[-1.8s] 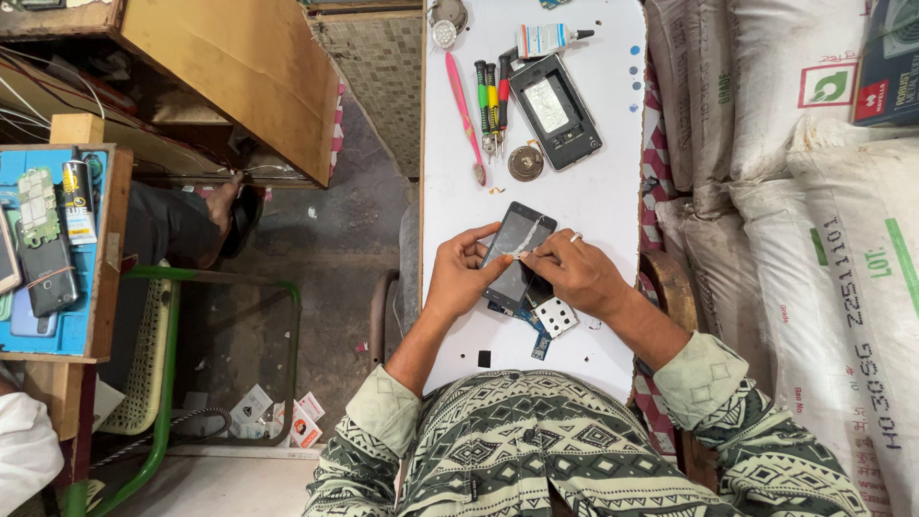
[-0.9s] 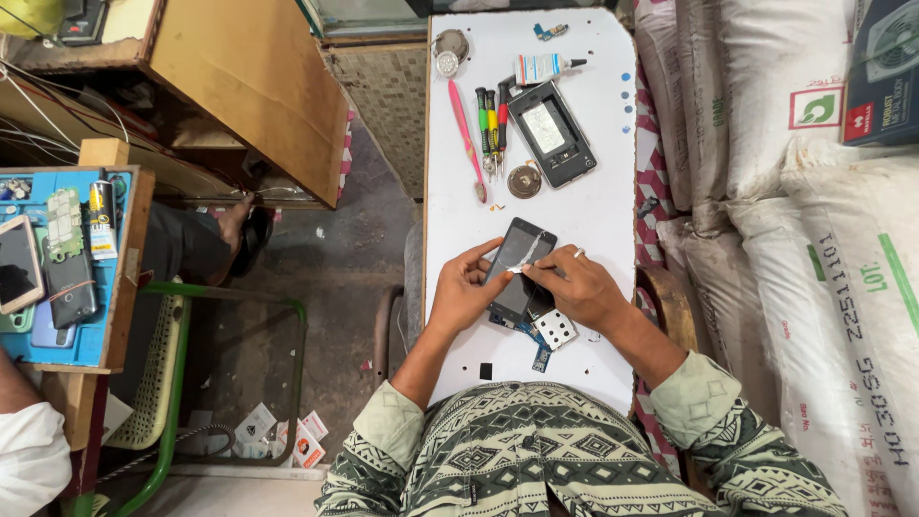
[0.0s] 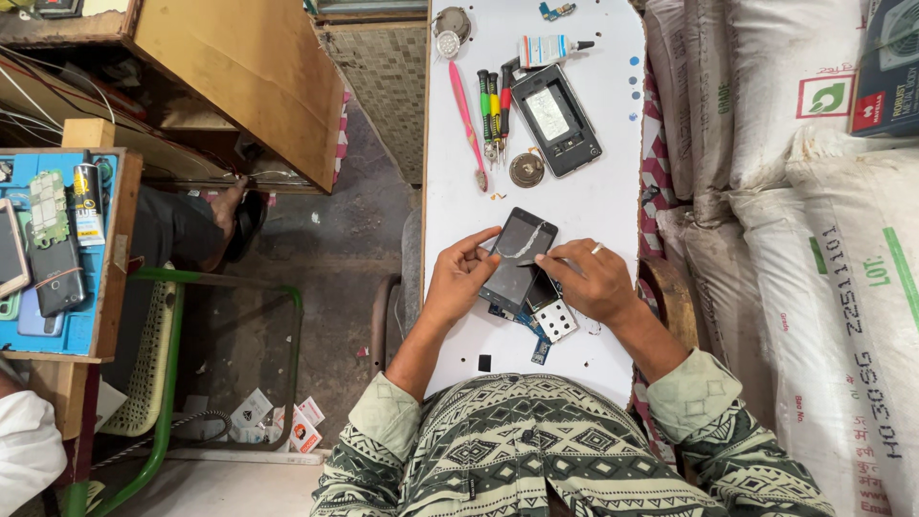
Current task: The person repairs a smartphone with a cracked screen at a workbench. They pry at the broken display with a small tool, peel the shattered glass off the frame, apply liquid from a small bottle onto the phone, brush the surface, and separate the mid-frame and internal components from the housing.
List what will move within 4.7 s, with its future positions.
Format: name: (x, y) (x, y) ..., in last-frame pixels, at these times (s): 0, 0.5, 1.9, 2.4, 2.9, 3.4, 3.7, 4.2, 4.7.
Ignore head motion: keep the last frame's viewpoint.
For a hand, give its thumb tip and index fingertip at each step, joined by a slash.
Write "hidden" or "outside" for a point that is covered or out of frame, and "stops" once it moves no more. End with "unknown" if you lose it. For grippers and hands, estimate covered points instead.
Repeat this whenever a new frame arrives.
smartphone with cracked screen: (517, 258) (498, 265) (522, 243) (533, 235) (575, 243) (554, 278) (533, 259) (489, 208) (494, 221)
small metal blade: (528, 263) (576, 228) stops
black phone mid-frame: (554, 121) (554, 121) (554, 121) (554, 121) (554, 121) (554, 121) (554, 121) (554, 121) (620, 150)
left hand: (499, 260)/(501, 230) (471, 259)/(483, 250) (505, 252)/(485, 198) (496, 239)/(488, 198) (505, 276)/(537, 214) (518, 333)/(541, 278) (513, 318)/(525, 267) (485, 273)/(496, 233) (459, 249)/(511, 246)
right hand: (562, 264)/(542, 257) (591, 239)/(588, 228) (549, 285)/(541, 277) (570, 229)/(567, 226) (638, 223)/(635, 205) (593, 250)/(588, 235) (586, 204)/(586, 186) (565, 175)/(597, 123) (609, 220)/(619, 154)

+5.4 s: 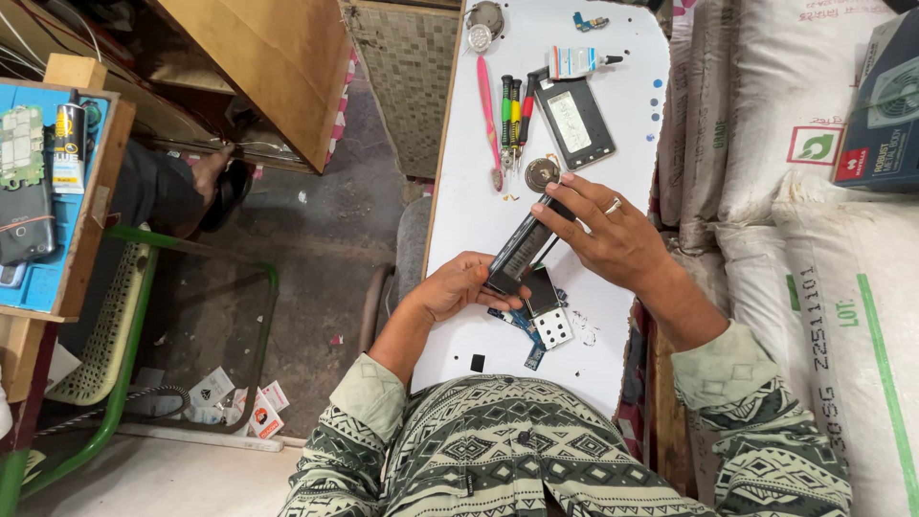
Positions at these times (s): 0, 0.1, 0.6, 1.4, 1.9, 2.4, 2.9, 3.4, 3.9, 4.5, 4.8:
smartphone with cracked screen: (526, 247) (524, 248) (535, 246) (550, 264) (546, 253) (527, 231) (536, 229) (521, 245) (529, 248) (561, 235) (555, 242)
black phone mid-frame: (533, 247) (531, 248) (540, 247) (557, 265) (554, 253) (542, 231) hidden hidden hidden hidden hidden
left hand: (481, 268)/(522, 275) (484, 269)/(521, 277) (508, 292)/(526, 271) (530, 334)/(533, 276) (539, 312)/(530, 265) (548, 294)/(519, 238) (514, 273)/(513, 249) (508, 266)/(513, 264) (515, 273)/(514, 269) (521, 231)/(524, 206) (513, 230)/(521, 204)
right hand: (574, 222)/(536, 207) (570, 221)/(533, 207) (555, 263)/(556, 199) (509, 321)/(599, 220) (502, 304)/(585, 226) (528, 289)/(549, 248) (565, 276)/(555, 248) (573, 280)/(549, 260) (585, 279)/(571, 277) (612, 252)/(596, 241) (611, 249)/(599, 237)

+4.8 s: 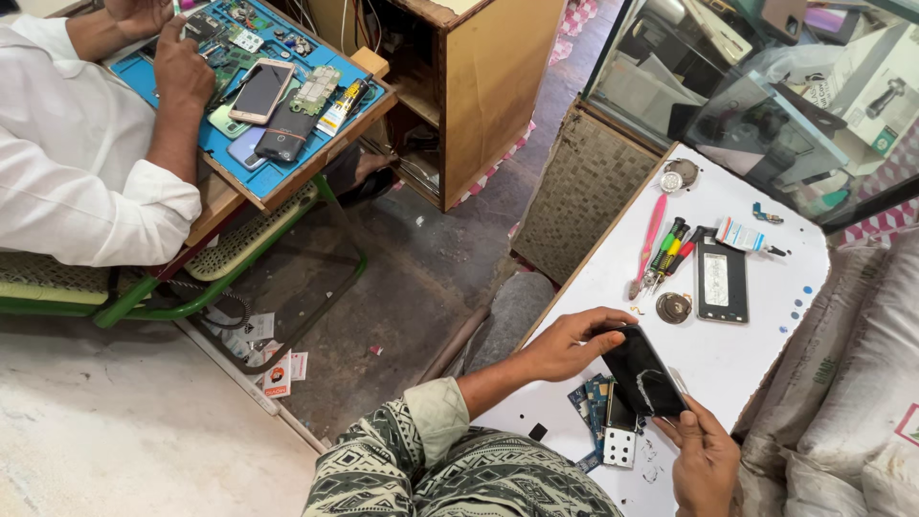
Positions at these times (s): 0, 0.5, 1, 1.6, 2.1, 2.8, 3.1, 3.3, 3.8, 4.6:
smartphone with cracked screen: (642, 373) (635, 378) (636, 383) (631, 391) (626, 383) (634, 447) (634, 437) (620, 418) (615, 392) (628, 387)
black phone mid-frame: hidden (635, 378) (636, 383) (631, 391) (626, 383) (634, 447) (634, 437) (620, 418) (615, 392) (628, 387)
left hand: (619, 340)/(634, 323) (618, 356)/(627, 345) (620, 371)/(626, 359) (618, 375)/(619, 370) (606, 372)/(611, 364) (606, 464)/(617, 467) (611, 457)/(622, 456) (612, 431)/(640, 417) (599, 343)/(593, 333) (601, 365)/(596, 354)
right hand: (688, 411)/(678, 394) (669, 408)/(670, 389) (657, 405)/(668, 393) (643, 402)/(653, 394) (681, 410)/(683, 390) (648, 410)/(637, 422) (661, 411)/(647, 421) (662, 404)/(646, 413) (666, 407)/(665, 406) (663, 410)/(674, 411)

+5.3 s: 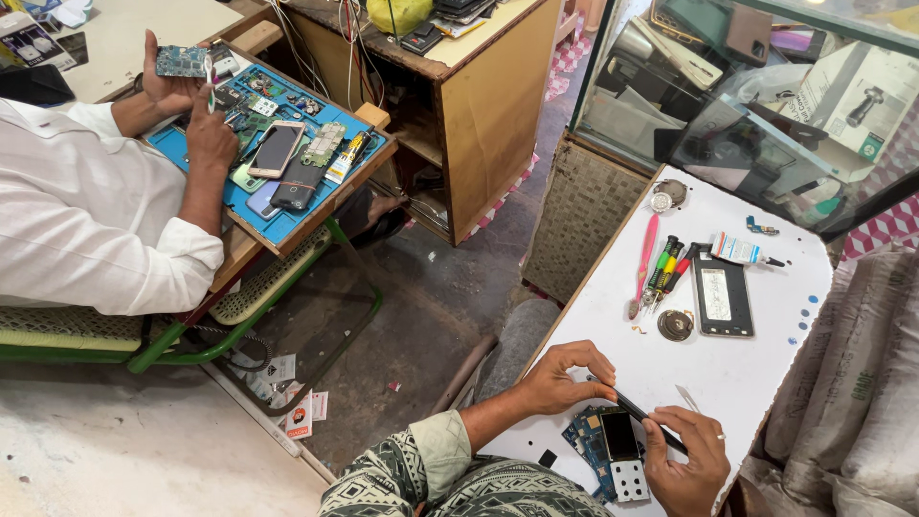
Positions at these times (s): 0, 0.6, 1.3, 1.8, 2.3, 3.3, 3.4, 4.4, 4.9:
smartphone with cracked screen: (642, 418) (640, 417) (637, 407) (638, 405) (637, 406) (640, 405) (640, 406) (624, 403) (623, 402)
black phone mid-frame: (642, 418) (640, 417) (637, 407) (638, 405) (637, 406) (640, 405) (640, 406) (624, 403) (623, 402)
left hand: (613, 399)/(607, 387) (601, 396)/(595, 385) (599, 388)/(594, 373) (587, 382)/(593, 367) (587, 381)/(592, 368) (586, 381)/(591, 368) (586, 381)/(591, 368) (573, 379)/(579, 355) (572, 371)/(580, 353)
right hand: (646, 421)/(654, 415) (669, 436)/(681, 431) (667, 428)/(678, 420) (693, 450)/(701, 440) (690, 443)/(695, 435) (684, 441)/(695, 429) (683, 442)/(692, 429) (670, 437)/(687, 423) (673, 442)/(690, 422)

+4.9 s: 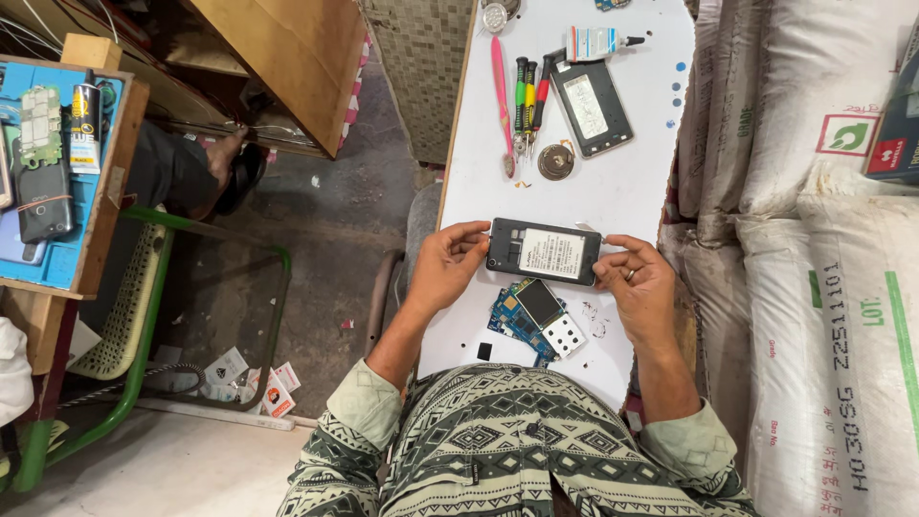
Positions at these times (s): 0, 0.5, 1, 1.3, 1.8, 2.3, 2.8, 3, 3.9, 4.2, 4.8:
smartphone with cracked screen: (543, 251) (548, 261) (553, 267) (578, 244) (596, 225) (651, 113) (601, 15) (577, 13) (583, 6) stops
black phone mid-frame: (543, 251) (548, 261) (553, 267) (578, 244) (596, 225) (651, 113) (601, 15) (577, 13) (583, 6) stops
small white bottle with black nozzle: (593, 43) (593, 43) (593, 43) (593, 43) (608, 44) (511, 51) (483, 239) (488, 242) (490, 255) (493, 265) (482, 263)
small blue circuit board: (612, 4) (612, 4) (612, 4) (612, 4) (612, 4) (612, 4) (612, 4) (612, 4) (612, 4) outside hidden
left hand: (486, 246)/(488, 224) (487, 254)/(496, 231) (485, 256)/(512, 224) (510, 192)/(516, 160) (595, 66)/(620, 18) (503, 75)/(500, 26) (471, 247)/(477, 215) (487, 245)/(481, 210) (495, 238)/(484, 205) (495, 239)/(485, 208) (498, 248)/(488, 213)
right hand: (596, 265)/(606, 239) (566, 311)/(593, 235) (570, 314)/(596, 256) (586, 295)/(611, 245) (596, 278)/(621, 234) (643, 166)/(677, 139) (594, 62)/outside (571, 59)/outside (579, 49)/outside (595, 21)/outside (544, 193)/(558, 152)

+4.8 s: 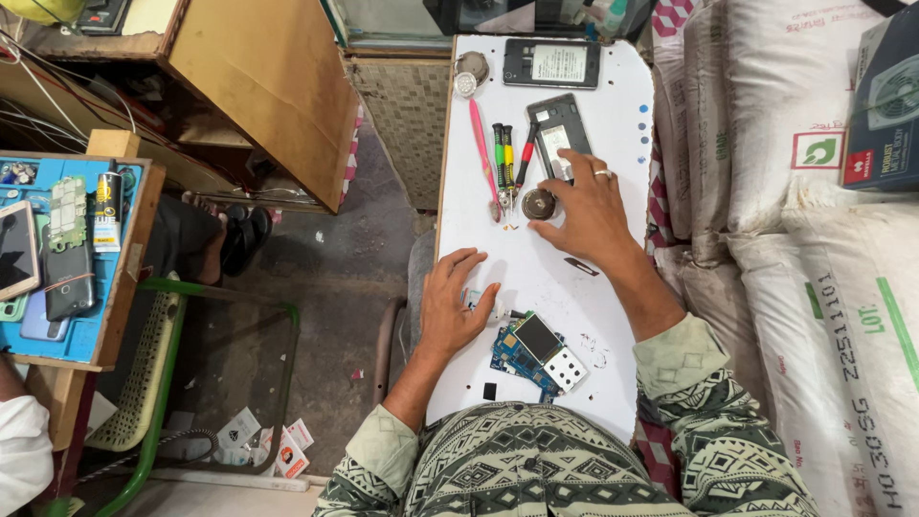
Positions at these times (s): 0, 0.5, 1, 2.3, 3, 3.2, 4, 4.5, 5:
dark phone back cover with white label: (560, 136) (560, 136) (560, 136) (603, 180) (600, 202) stops
round dark metal disc: (538, 204) (629, 84) (619, 58) stops
pink toothbrush: (484, 157) (484, 157) (484, 157) (481, 150) (529, 124) (542, 116) stops
green-handled screwdriver: (500, 158) (500, 158) (500, 158) (500, 158) (529, 136) (546, 123) stops
yellow-handled screwdriver: (508, 158) (508, 158) (508, 158) (508, 158) (535, 141) (549, 132) stops
red-handled screwdriver: (527, 155) (527, 155) (527, 155) (527, 155) (548, 163) (552, 152) stops
left hand: (494, 287)/(482, 255) (495, 285)/(483, 256) (495, 287)/(483, 259) (527, 212)/(491, 159) (512, 175)/(520, 145) (517, 152)/(537, 124) (547, 186)/(539, 189) (482, 59)/(480, 54) (458, 84)/(461, 74)
right hand: (535, 231)/(543, 192) (609, 95)/(633, 66) (601, 66)/(627, 15) (618, 221)/(633, 195) (604, 248)/(624, 214) stops

